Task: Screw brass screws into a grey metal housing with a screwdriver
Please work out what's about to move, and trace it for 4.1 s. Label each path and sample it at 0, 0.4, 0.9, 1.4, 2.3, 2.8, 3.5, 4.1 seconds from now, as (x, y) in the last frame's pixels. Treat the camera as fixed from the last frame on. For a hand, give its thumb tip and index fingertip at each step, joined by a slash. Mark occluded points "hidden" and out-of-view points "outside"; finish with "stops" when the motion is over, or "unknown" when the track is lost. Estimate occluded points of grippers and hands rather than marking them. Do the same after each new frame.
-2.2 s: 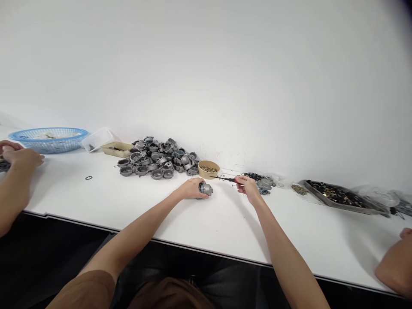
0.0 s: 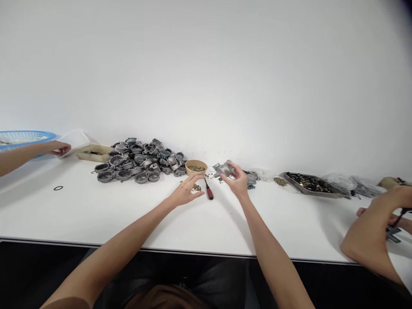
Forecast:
grey metal housing: (223, 170) (274, 180) (265, 182) stops
left hand: (203, 192)/(206, 178) (192, 191)/(193, 192) (190, 190)/(190, 191) (190, 191)/(191, 192) (190, 191)/(192, 192) (193, 193)/(191, 178) (199, 193)/(197, 178) (196, 191)/(193, 179)
right hand: (221, 174)/(226, 163) (267, 179)/(277, 175) (258, 182)/(266, 178) (262, 183)/(266, 177) (267, 176)/(268, 174) (204, 190)/(212, 193) (209, 193)/(212, 194) (206, 193)/(207, 193)

